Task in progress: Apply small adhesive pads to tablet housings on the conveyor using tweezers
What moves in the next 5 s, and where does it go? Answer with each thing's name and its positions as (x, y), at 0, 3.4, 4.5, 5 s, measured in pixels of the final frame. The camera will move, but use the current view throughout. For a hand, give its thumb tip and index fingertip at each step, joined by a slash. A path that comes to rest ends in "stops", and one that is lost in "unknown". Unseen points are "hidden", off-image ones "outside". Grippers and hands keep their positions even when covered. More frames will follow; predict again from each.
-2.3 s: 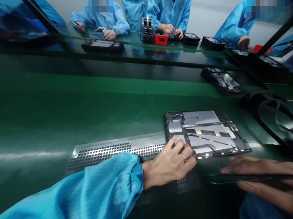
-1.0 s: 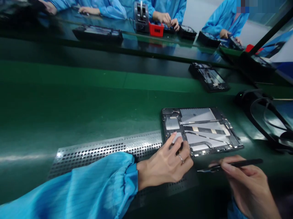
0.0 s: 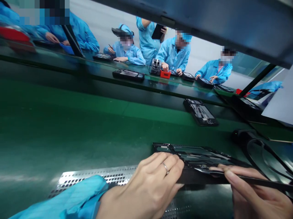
black tweezers: (245, 179) (225, 179) (202, 182) (199, 176)
open black tablet housing: (199, 162) (104, 94) (99, 94) (99, 94)
left hand: (179, 180)/(184, 170) (132, 92)/(127, 95) (162, 194)/(175, 190) (163, 195)/(175, 191)
right hand: (225, 177)/(229, 170) (207, 178)/(209, 176) (190, 183)/(190, 183) (193, 176)/(192, 179)

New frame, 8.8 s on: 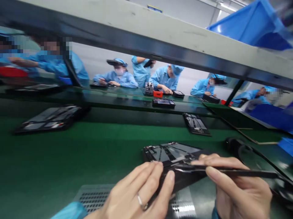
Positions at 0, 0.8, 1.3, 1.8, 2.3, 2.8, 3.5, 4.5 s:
black tweezers: (227, 172) (259, 158) outside outside outside (262, 206) (257, 202) hidden
open black tablet housing: (179, 159) (226, 166) (212, 184) (210, 183) (213, 182) (224, 176) (221, 176) (223, 172)
left hand: (165, 195)/(175, 182) (188, 163)/(188, 156) outside outside outside (210, 204)/(207, 197) stops
right hand: (208, 176)/(213, 174) (254, 154)/(252, 155) outside outside outside (245, 205)/(248, 199) (242, 203)/(246, 199) unknown

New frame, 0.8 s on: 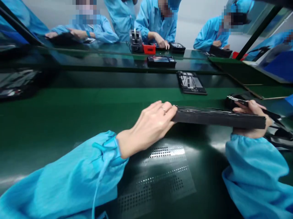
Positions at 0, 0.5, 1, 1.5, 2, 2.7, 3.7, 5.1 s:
black tweezers: (254, 106) (221, 178) (216, 178) (227, 171) (246, 148) (243, 146) hidden hidden
open black tablet housing: (215, 116) (196, 134) (193, 134) (197, 133) (210, 125) (204, 125) hidden (72, 80)
left hand: (173, 118)/(174, 111) (187, 165)/(187, 166) (187, 167)/(188, 166) (185, 165)/(187, 162) (187, 153)/(187, 146) (188, 153)/(186, 147) (188, 154)/(185, 147) (115, 94)/(110, 91)
right hand: (251, 102)/(248, 104) (211, 181)/(210, 182) (202, 183)/(200, 184) (218, 174)/(217, 175) (226, 148)/(232, 144) (224, 147)/(231, 145) unknown

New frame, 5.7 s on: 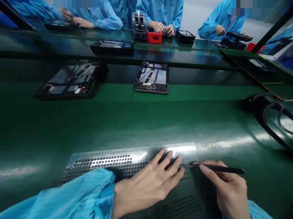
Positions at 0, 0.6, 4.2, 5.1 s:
right hand: (201, 168)/(199, 167) (205, 164)/(204, 164) unknown

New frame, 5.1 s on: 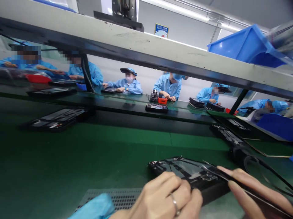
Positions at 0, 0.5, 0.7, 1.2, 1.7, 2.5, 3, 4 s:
black tweezers: hidden (271, 161) (262, 157) outside outside outside (252, 202) (249, 203)
open black tablet housing: hidden (217, 166) (232, 167) (220, 194) (218, 195) (222, 190) (215, 185) (216, 186)

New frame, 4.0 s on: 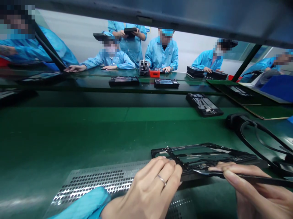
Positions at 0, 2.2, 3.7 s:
black tweezers: (243, 178) (205, 179) (201, 177)
open black tablet housing: (204, 159) (124, 103) (124, 103)
left hand: (168, 181)/(180, 172) (153, 140)/(154, 133) (160, 196)/(172, 191)
right hand: (224, 175)/(229, 173) (200, 183)/(197, 174) (193, 179)/(194, 187)

